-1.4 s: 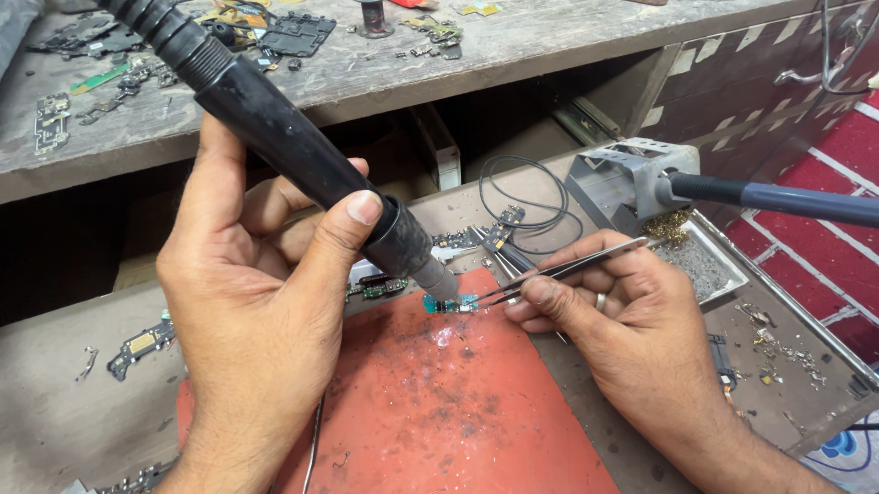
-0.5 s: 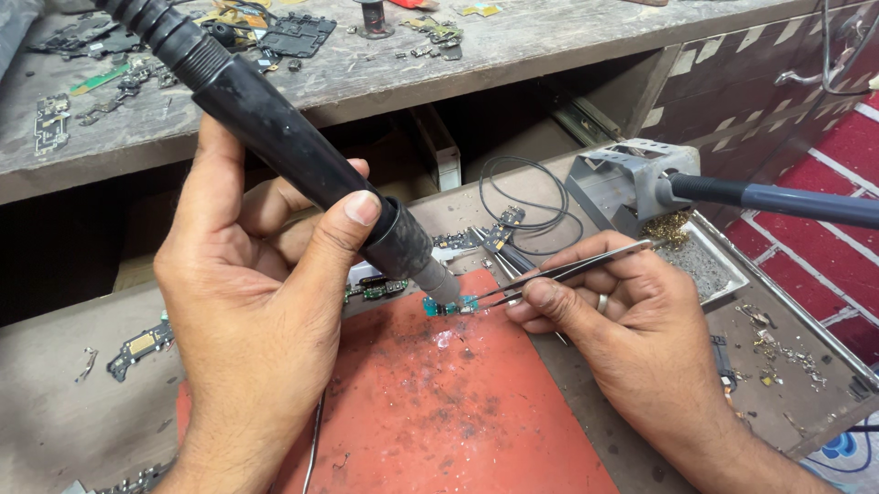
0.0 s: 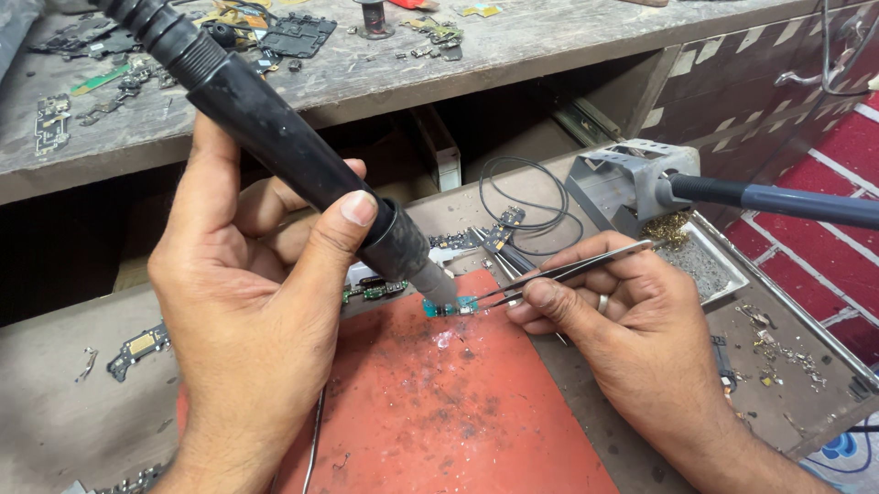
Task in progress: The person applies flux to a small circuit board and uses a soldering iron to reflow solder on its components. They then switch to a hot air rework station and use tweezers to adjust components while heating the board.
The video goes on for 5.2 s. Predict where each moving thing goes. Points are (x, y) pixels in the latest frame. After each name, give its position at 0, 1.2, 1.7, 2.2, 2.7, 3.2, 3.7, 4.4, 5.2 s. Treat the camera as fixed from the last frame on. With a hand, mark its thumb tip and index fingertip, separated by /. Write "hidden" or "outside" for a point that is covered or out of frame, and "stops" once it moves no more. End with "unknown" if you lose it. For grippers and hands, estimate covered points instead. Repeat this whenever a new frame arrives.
left hand: (369, 187)/(232, 44) (365, 204)/(235, 73) (360, 204)/(245, 83) (358, 195)/(240, 74) (355, 200)/(236, 76) (357, 201)/(240, 78) (355, 207)/(238, 90) (356, 194)/(235, 67) (354, 203)/(235, 81)

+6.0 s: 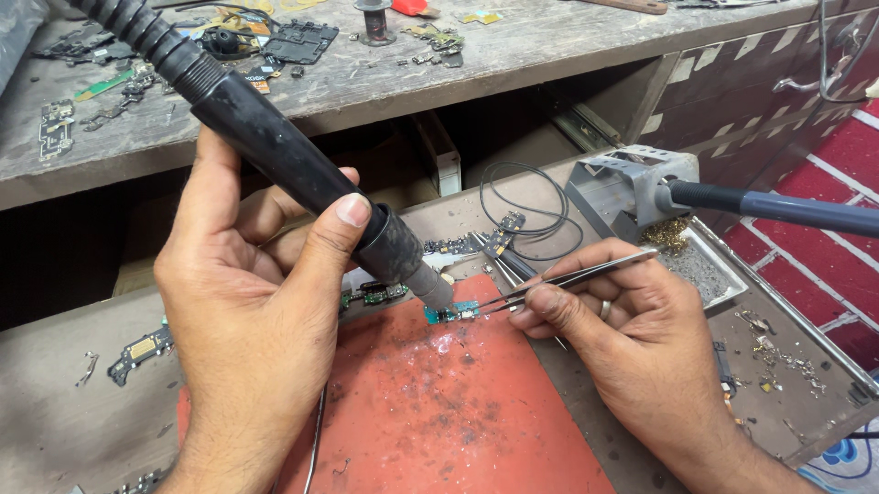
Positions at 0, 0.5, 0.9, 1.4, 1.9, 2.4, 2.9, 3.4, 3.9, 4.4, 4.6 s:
black hot air gun: (298, 163) (286, 159) (291, 162) (291, 160) (268, 151) (273, 154) (279, 153) (270, 149) stops
metal tweezers: (567, 279) (581, 273) (580, 273) (575, 272) (575, 281) (569, 280) (561, 274) (549, 262) (541, 267) stops
tiny silver USB connector: (467, 314) (478, 297) (480, 288) stops
left hand: (358, 200)/(236, 76) (348, 201)/(227, 78) (352, 209)/(232, 92) (351, 208)/(233, 88) (331, 191)/(206, 71) (329, 199)/(202, 76) (335, 201)/(203, 75) (328, 196)/(201, 67) (328, 201)/(200, 76) (329, 197)/(199, 70) (327, 202)/(201, 79)
right hand: (546, 290)/(544, 279) (560, 282)/(563, 268) (558, 280)/(561, 269) (550, 282)/(552, 267) (548, 299)/(554, 272) (546, 301)/(549, 275) (536, 299)/(536, 274) (527, 280)/(530, 254) (525, 285)/(547, 227) (521, 291)/(538, 234) (520, 289)/(537, 232)

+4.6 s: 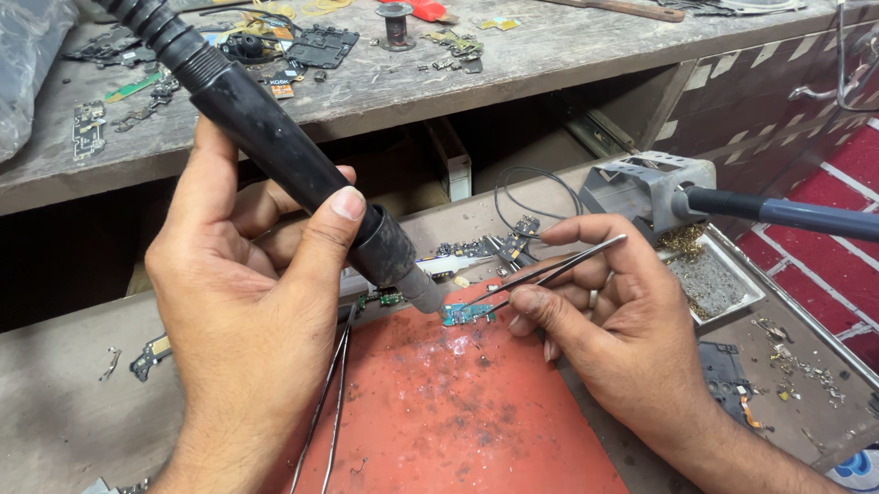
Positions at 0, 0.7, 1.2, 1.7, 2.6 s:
right hand: (533, 293)/(550, 236) (530, 298)/(541, 261) (528, 299)/(536, 267) stops

